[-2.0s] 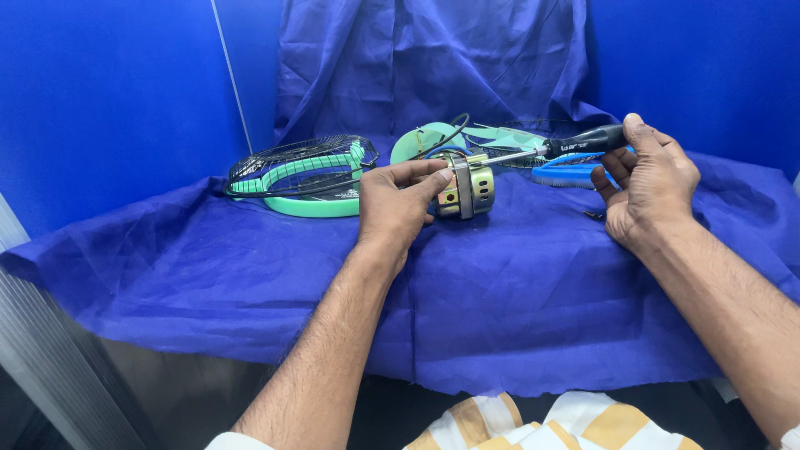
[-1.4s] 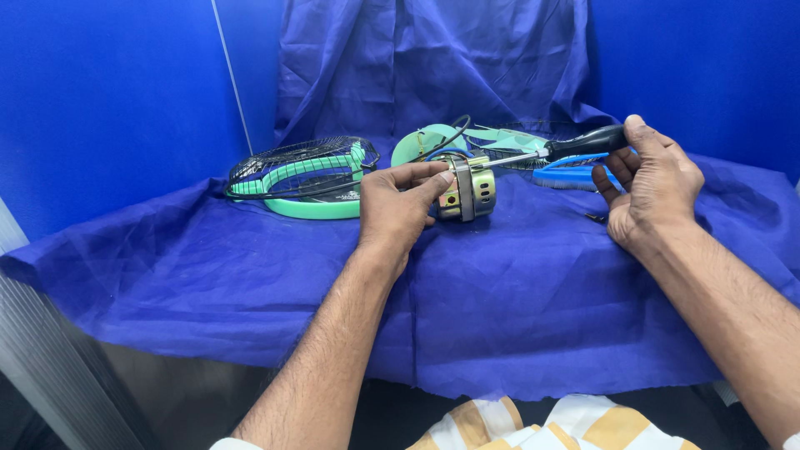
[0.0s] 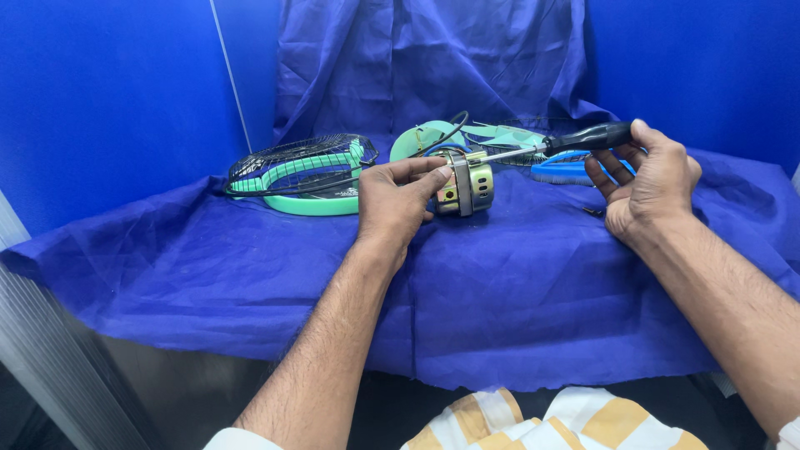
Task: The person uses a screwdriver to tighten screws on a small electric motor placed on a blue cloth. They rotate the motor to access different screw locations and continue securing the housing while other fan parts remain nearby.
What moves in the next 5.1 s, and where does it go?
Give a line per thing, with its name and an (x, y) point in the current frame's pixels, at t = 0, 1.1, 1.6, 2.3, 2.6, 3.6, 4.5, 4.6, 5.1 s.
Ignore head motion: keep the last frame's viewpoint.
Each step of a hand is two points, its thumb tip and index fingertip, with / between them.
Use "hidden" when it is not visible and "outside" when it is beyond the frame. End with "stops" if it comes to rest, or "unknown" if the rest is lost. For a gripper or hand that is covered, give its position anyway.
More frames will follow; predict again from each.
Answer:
right hand: (640, 122)/(631, 130) (640, 126)/(635, 118) (655, 114)/(651, 128) (636, 123)/(637, 126) (641, 120)/(632, 128) (634, 110)/(620, 115) (639, 120)/(628, 123) (634, 128)/(626, 119) (627, 110)/(632, 125)

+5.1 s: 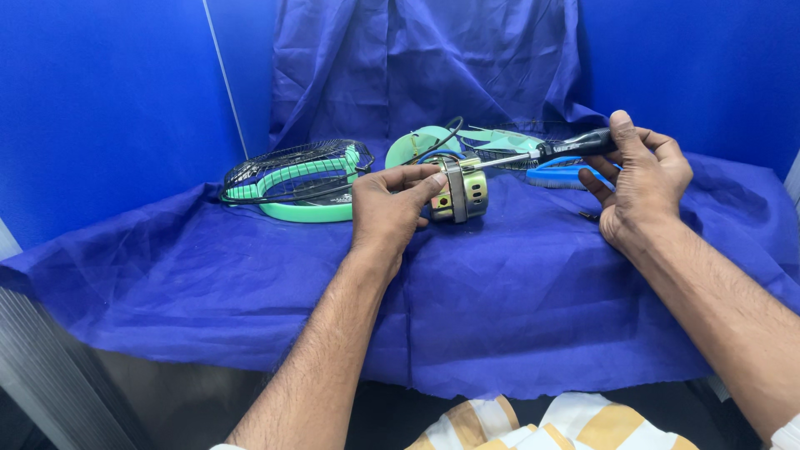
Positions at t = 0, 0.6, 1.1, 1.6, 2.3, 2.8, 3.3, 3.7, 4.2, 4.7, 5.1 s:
right hand: (619, 116)/(624, 130) (628, 130)/(627, 136) (624, 137)/(625, 130) (626, 135)/(625, 127) (621, 122)/(624, 127) (621, 121)/(625, 127) (624, 120)/(624, 132) (624, 123)/(623, 128) (626, 136)/(621, 128) (627, 129)/(619, 132) (628, 136)/(623, 124)

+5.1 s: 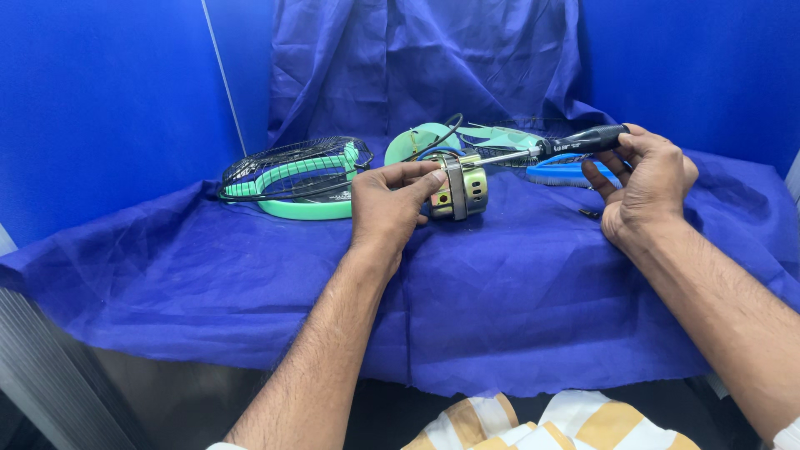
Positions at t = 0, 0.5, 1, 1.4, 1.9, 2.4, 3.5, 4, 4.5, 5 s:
right hand: (628, 134)/(623, 123) (631, 128)/(627, 126) (622, 122)/(620, 132) (620, 121)/(618, 131) (621, 119)/(619, 129) (626, 129)/(621, 126) (628, 136)/(624, 124) (632, 136)/(623, 123) (635, 128)/(628, 131) (630, 115)/(631, 126)

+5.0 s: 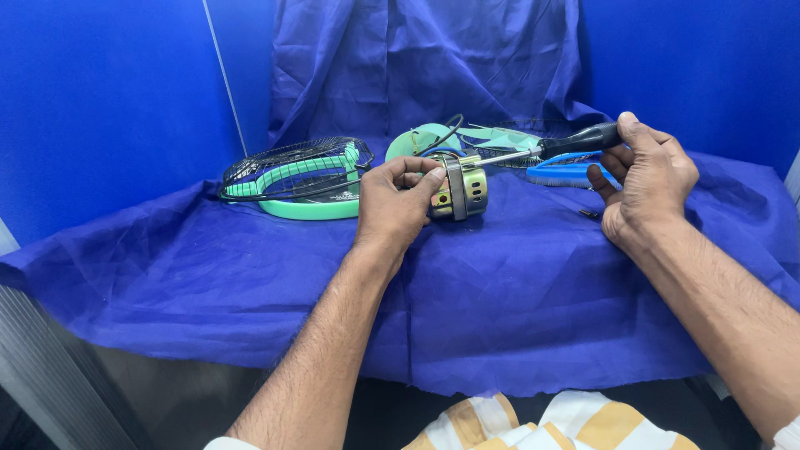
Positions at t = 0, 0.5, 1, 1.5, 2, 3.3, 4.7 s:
black-handled screwdriver: (561, 145) (560, 145) (562, 144) (564, 143) (563, 144) (565, 150) (698, 142)
small metal screw: hidden hidden (474, 163) (474, 163) (474, 163) (474, 164) (608, 212)
right hand: (629, 114)/(631, 125) (626, 129)/(626, 130) (636, 129)/(629, 132) (632, 117)/(636, 134) (627, 108)/(631, 136) (628, 104)/(624, 141) (753, 117)/(727, 121)

